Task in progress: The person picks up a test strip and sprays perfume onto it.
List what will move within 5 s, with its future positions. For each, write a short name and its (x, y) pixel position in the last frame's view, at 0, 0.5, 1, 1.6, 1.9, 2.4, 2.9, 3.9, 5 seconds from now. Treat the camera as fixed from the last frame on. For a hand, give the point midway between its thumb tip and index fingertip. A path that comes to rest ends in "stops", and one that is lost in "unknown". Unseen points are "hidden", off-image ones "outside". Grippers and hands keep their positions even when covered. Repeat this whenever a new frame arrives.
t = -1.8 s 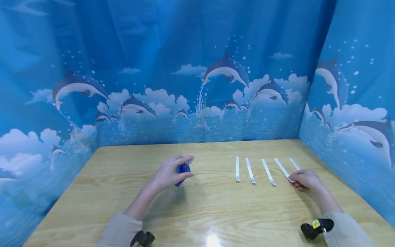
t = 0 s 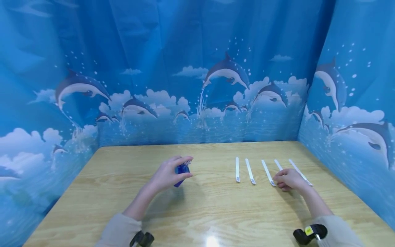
blue perfume bottle: (182, 171) (182, 171) (182, 171) (182, 171) (182, 170) (183, 171) (185, 171) (185, 171) (191, 171)
white paper test strip: (268, 173) (267, 172) (264, 171) (266, 167) (263, 165) (253, 166) (242, 168) (224, 176) (218, 177)
left hand: (193, 166) (192, 166) (192, 167) (192, 166) (193, 166) (193, 166) (195, 166) (195, 168) (201, 169)
right hand: (275, 181) (272, 182) (272, 183) (272, 179) (268, 176) (258, 176) (247, 178) (230, 185) (225, 185)

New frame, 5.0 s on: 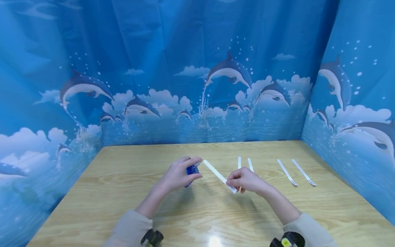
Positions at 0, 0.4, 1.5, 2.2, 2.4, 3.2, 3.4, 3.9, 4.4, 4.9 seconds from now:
white paper test strip: (220, 176) (221, 177) (220, 175) (221, 176) (221, 176) (224, 175) (225, 174) (231, 173) (251, 169) (268, 164)

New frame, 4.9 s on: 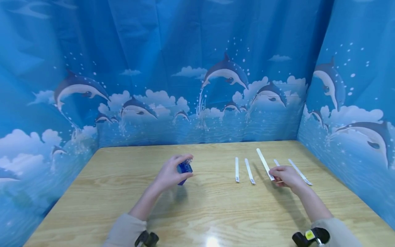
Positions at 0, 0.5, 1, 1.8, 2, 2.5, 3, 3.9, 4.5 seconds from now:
white paper test strip: (265, 164) (270, 167) (272, 171) (272, 171) (271, 172) (269, 169) stops
right hand: (268, 175) (273, 177) (274, 180) (274, 181) (276, 180) (270, 175) (258, 176) (252, 182) (254, 180)

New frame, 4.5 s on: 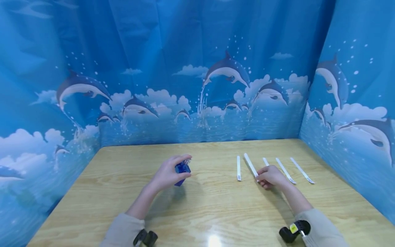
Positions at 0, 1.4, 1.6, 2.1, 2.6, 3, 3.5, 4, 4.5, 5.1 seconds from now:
blue perfume bottle: (182, 169) (185, 169) (184, 169) (186, 170) (187, 170) (189, 170) (195, 171) (198, 171) (197, 170) (193, 166)
white paper test strip: (252, 167) (238, 165) (233, 166) (223, 169) (220, 172) stops
left hand: (191, 165) (192, 163) (192, 164) (194, 165) (195, 165) (198, 165) (203, 168) (206, 169) (205, 167) (201, 162)
right hand: (256, 179) (245, 177) (240, 178) (232, 181) (228, 183) stops

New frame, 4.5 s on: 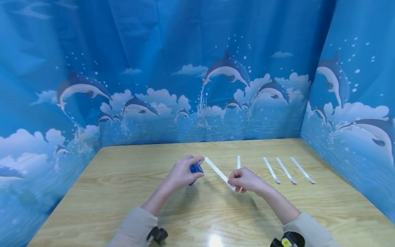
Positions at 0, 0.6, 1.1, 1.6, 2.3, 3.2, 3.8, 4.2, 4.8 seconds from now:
blue perfume bottle: (196, 169) (192, 166) (193, 166) (196, 167) (193, 166) (188, 168) (188, 168) (188, 169) (185, 169)
white paper test strip: (220, 173) (221, 172) (221, 173) (221, 173) (223, 173) (229, 173) (240, 172) (248, 168) (252, 165)
left hand: (204, 167) (200, 162) (202, 164) (204, 165) (201, 162) (197, 162) (197, 163) (196, 164) (193, 164)
right hand: (228, 184) (229, 183) (229, 183) (229, 184) (231, 183) (236, 183) (248, 183) (254, 179) (258, 177)

